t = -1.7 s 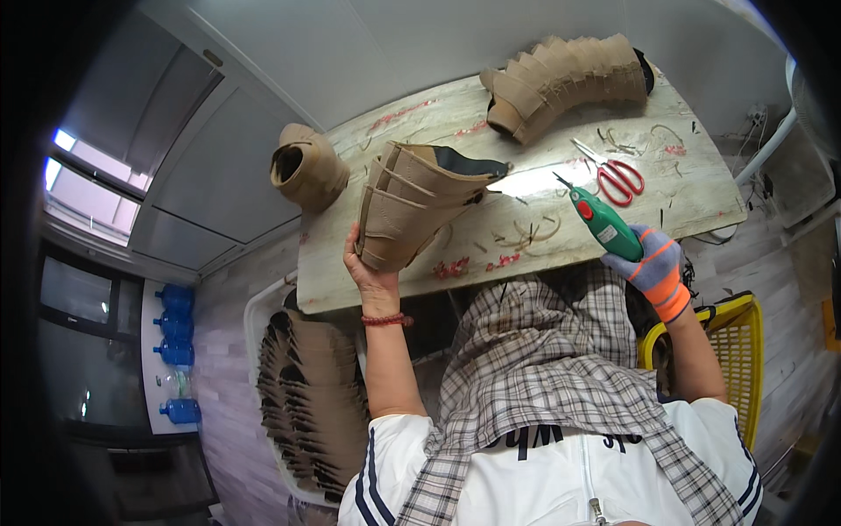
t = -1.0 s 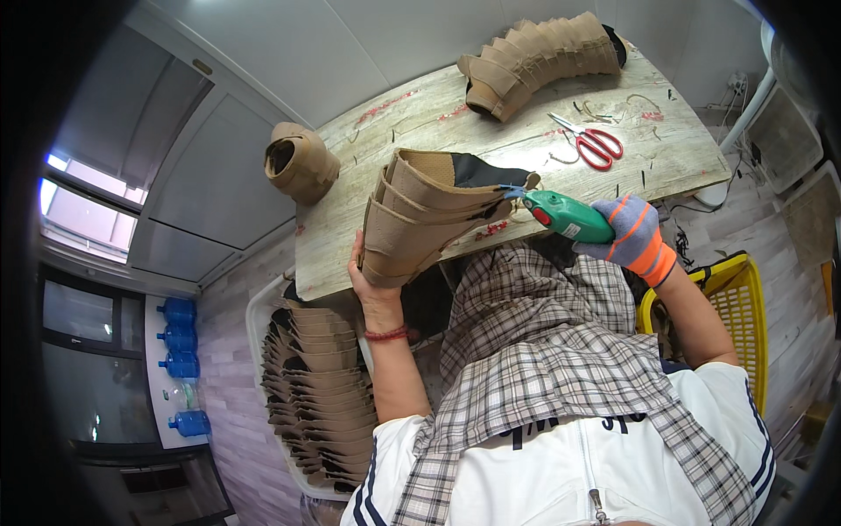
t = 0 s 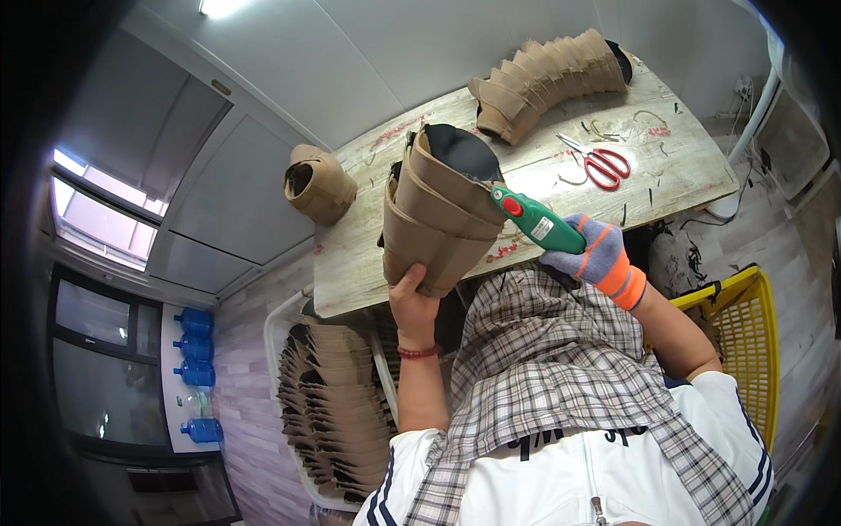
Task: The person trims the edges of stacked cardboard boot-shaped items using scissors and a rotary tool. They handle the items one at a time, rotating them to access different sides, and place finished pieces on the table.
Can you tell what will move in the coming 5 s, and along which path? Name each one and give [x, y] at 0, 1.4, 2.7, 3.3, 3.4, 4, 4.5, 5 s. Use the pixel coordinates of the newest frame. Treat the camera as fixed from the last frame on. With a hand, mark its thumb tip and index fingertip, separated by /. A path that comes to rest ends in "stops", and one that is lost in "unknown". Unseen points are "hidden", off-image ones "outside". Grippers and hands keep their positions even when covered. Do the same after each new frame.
green electric scissors: [537, 222] [544, 192] [578, 191] [569, 225] [568, 225] [550, 230] [558, 196] [575, 183]
tan boot upper: [434, 243] [423, 188] [422, 220] [420, 227] [423, 226] [437, 223] [392, 144] [365, 99]
tan boot upper: [453, 168] [444, 134] [407, 132] [407, 132] [407, 132] [407, 132] hidden hidden
tan boot upper: [442, 208] [434, 156] [444, 183] [440, 191] [442, 191] [454, 185] [416, 122] [397, 129]
left hand: [418, 267]/[407, 237] [414, 199]/[395, 173] [376, 218]/[390, 198] [368, 227]/[382, 211] [372, 226]/[386, 210] [385, 219]/[401, 202] [405, 165]/[396, 149] [369, 107]/[362, 99]
right hand: [544, 262]/[556, 231] [547, 227]/[562, 208] [579, 225]/[595, 206] [579, 254]/[592, 227] [577, 255]/[591, 228] [557, 261]/[568, 233] [558, 233]/[571, 209] [572, 219]/[585, 201]

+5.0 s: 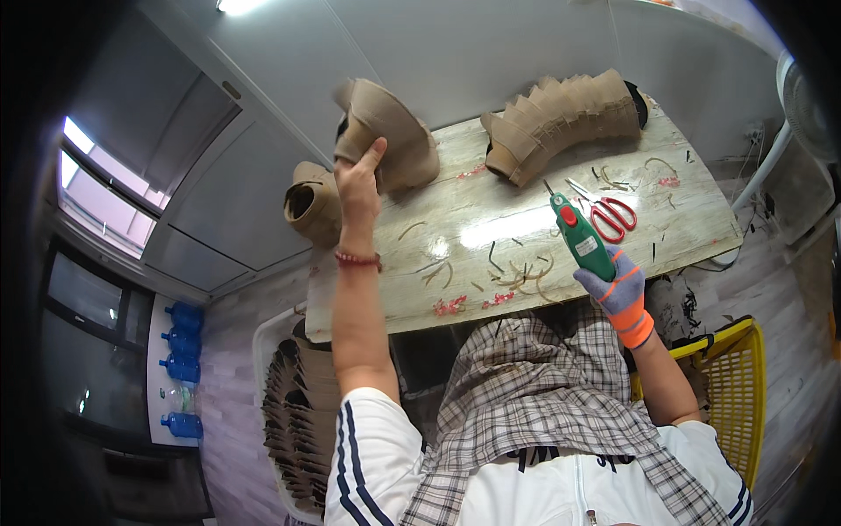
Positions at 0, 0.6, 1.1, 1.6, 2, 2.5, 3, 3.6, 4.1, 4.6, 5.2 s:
green electric scissors: [581, 238] [553, 262] [557, 244] [578, 221] [572, 274] [559, 280] [543, 276] [585, 245] [608, 235] [576, 249] [552, 276]
tan boot upper: [374, 129] [459, 227] [468, 207] [473, 232] [421, 245] [432, 244] [441, 238] [397, 152] [391, 159] stops
tan boot upper: [509, 154] [509, 154] [509, 154] [509, 154] [509, 154] [509, 154] [509, 154] [509, 154] [507, 146] [463, 219] [468, 234]
left hand: [378, 139]/[372, 128] [454, 248]/[447, 222] [490, 268]/[484, 255] [470, 284]/[463, 257] [370, 230]/[386, 218] [383, 231]/[398, 222] [398, 222]/[412, 207] [390, 153]/[379, 132] [517, 165]/[510, 163] [448, 225]/[442, 207] [466, 262]/[455, 239]
right hand: [574, 276]/[588, 257] [554, 302]/[569, 284] [557, 284]/[569, 272] [576, 261]/[587, 256] [575, 307]/[593, 276] [563, 314]/[578, 283] [541, 316]/[558, 280] [584, 282]/[594, 259] [599, 265]/[611, 255] [571, 279]/[590, 268] [552, 313]/[570, 291]

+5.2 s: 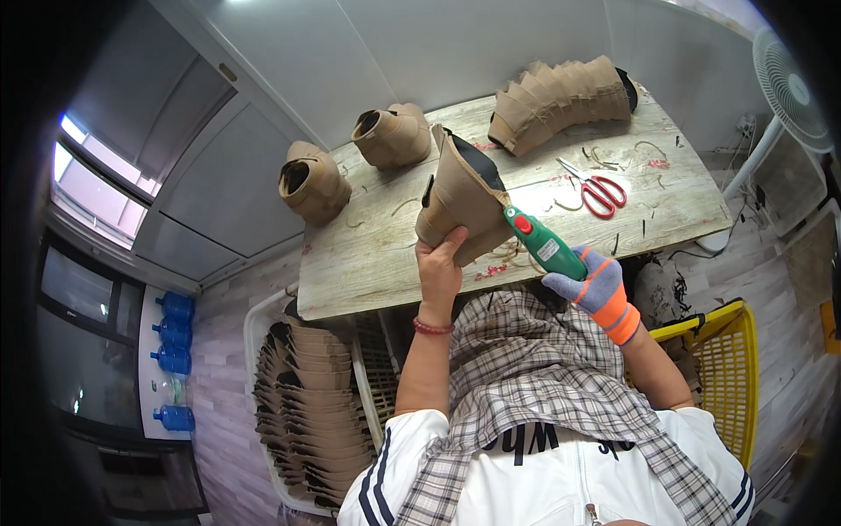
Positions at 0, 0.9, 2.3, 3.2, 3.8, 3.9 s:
green electric scissors: [545, 246] [578, 205] [551, 247] [594, 214] [612, 214] [611, 214]
tan boot upper: [463, 200] [457, 212] [450, 214] [374, 128] [367, 133] [367, 133]
left hand: [460, 231]/[449, 208] [421, 220]/[430, 201] [406, 203]/[418, 192] [372, 112]/[349, 88] [516, 149]/[506, 138] [512, 152]/[502, 140]
right hand: [545, 281]/[563, 261] [575, 237]/[589, 230] [554, 281]/[570, 255] [587, 246]/[601, 226] [602, 243]/[616, 231] [601, 243]/[615, 232]

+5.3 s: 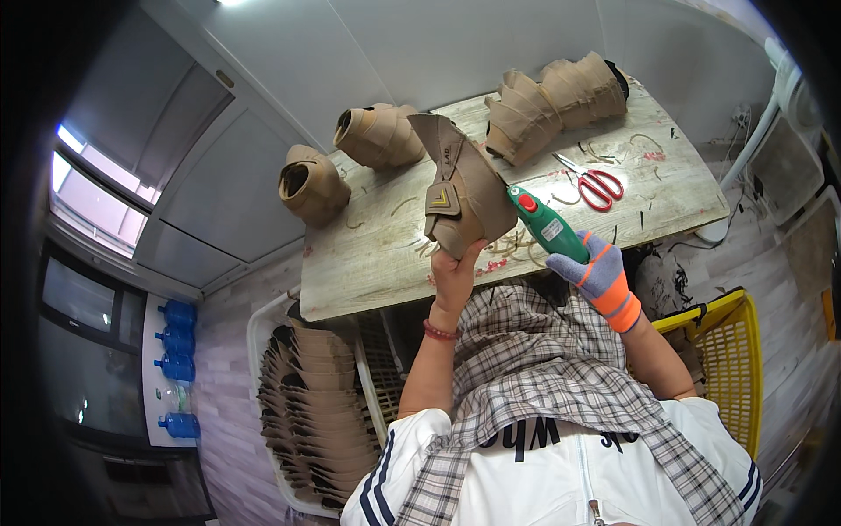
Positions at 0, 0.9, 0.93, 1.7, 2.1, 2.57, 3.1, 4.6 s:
green electric scissors: [548, 227] [564, 234] [562, 237] [546, 245] [538, 234] [573, 214] [600, 202] [555, 226]
tan boot upper: [465, 191] [417, 221] [416, 221] [439, 220] [444, 201] [330, 133] [365, 120] [354, 130]
left hand: [482, 245]/[478, 236] [362, 212]/[377, 199] [362, 214]/[376, 201] [391, 210]/[402, 198] [401, 198]/[411, 178] [345, 180]/[324, 192] [374, 123]/[352, 91] [432, 220]/[424, 198]
right hand: [550, 261]/[562, 249] [569, 264]/[584, 237] [568, 268]/[582, 239] [550, 279]/[564, 248] [539, 272]/[556, 240] [571, 251]/[583, 232] [594, 234]/[605, 220] [556, 259]/[575, 236]

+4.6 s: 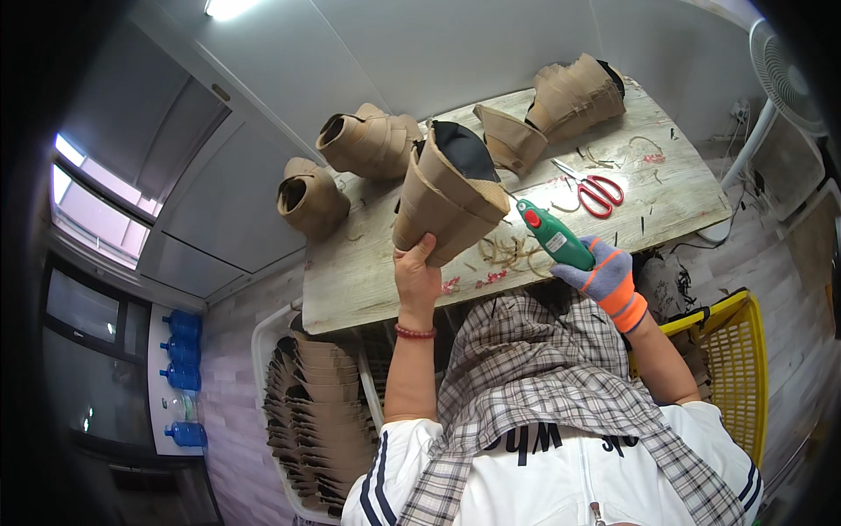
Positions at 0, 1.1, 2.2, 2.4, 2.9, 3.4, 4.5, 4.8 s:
green electric scissors: [553, 237] [571, 214] [551, 265] [544, 266] [527, 255] [534, 240] [540, 231] [548, 234]
tan boot upper: [440, 213] [469, 222] [414, 257] [420, 256] [416, 245] [360, 198] [428, 190] [455, 190]
tan boot upper: [459, 174] [504, 175] [436, 221] [440, 220] [434, 196] [399, 159] [348, 138] [348, 138]
left hand: [429, 235]/[420, 212] [485, 287]/[484, 274] [365, 251]/[376, 240] [368, 248]/[380, 237] [381, 255]/[384, 230] [381, 251]/[367, 234] [416, 220]/[399, 193] [461, 230]/[457, 216]
right hand: [554, 271]/[574, 246] [568, 245]/[576, 244] [560, 298]/[573, 265] [554, 297]/[567, 264] [529, 294]/[546, 261] [538, 279]/[551, 252] [541, 271]/[555, 249] [546, 276]/[563, 255]

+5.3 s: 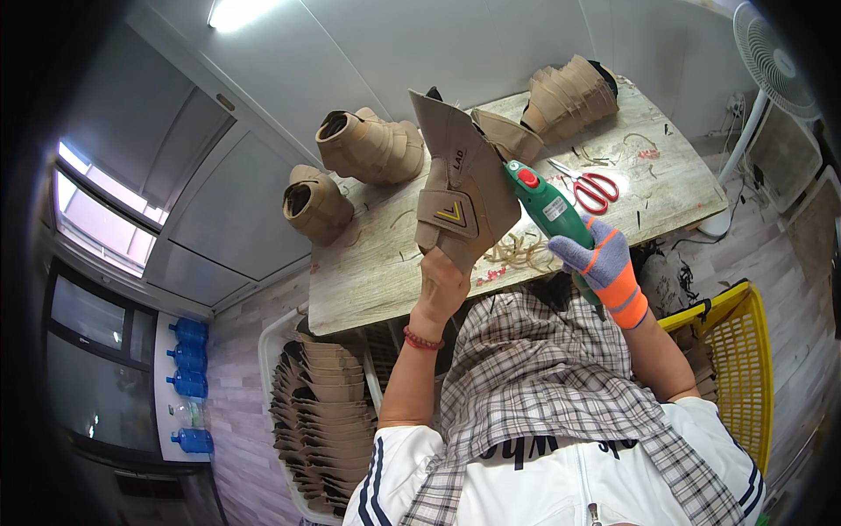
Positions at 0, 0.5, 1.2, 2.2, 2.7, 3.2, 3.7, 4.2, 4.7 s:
green electric scissors: [551, 206] [569, 201] [548, 252] [529, 233] [575, 214] [590, 204] [608, 201] [576, 214] [548, 249]
tan boot upper: [463, 191] [435, 213] [421, 227] [434, 198] [291, 121] [347, 132] [336, 136] stops
tan boot upper: [510, 137] [510, 137] [510, 137] [510, 137] [510, 137] [510, 137] [506, 138] [434, 184] [418, 225]
left hand: [470, 255]/[470, 246] [411, 234]/[414, 215] [376, 220]/[384, 212] [426, 226]/[422, 202] [306, 152]/[291, 143] [355, 124]/[317, 98] [512, 157]/[506, 154] [389, 181]/[404, 170] [373, 220]/[386, 209]
right hand: [549, 246]/[558, 238] [566, 236]/[581, 223] [555, 285]/[569, 253] [532, 273]/[546, 244] [570, 251]/[582, 234] [585, 237]/[596, 225] [600, 229]/[611, 223] [576, 242]/[594, 220] [556, 278]/[573, 252]

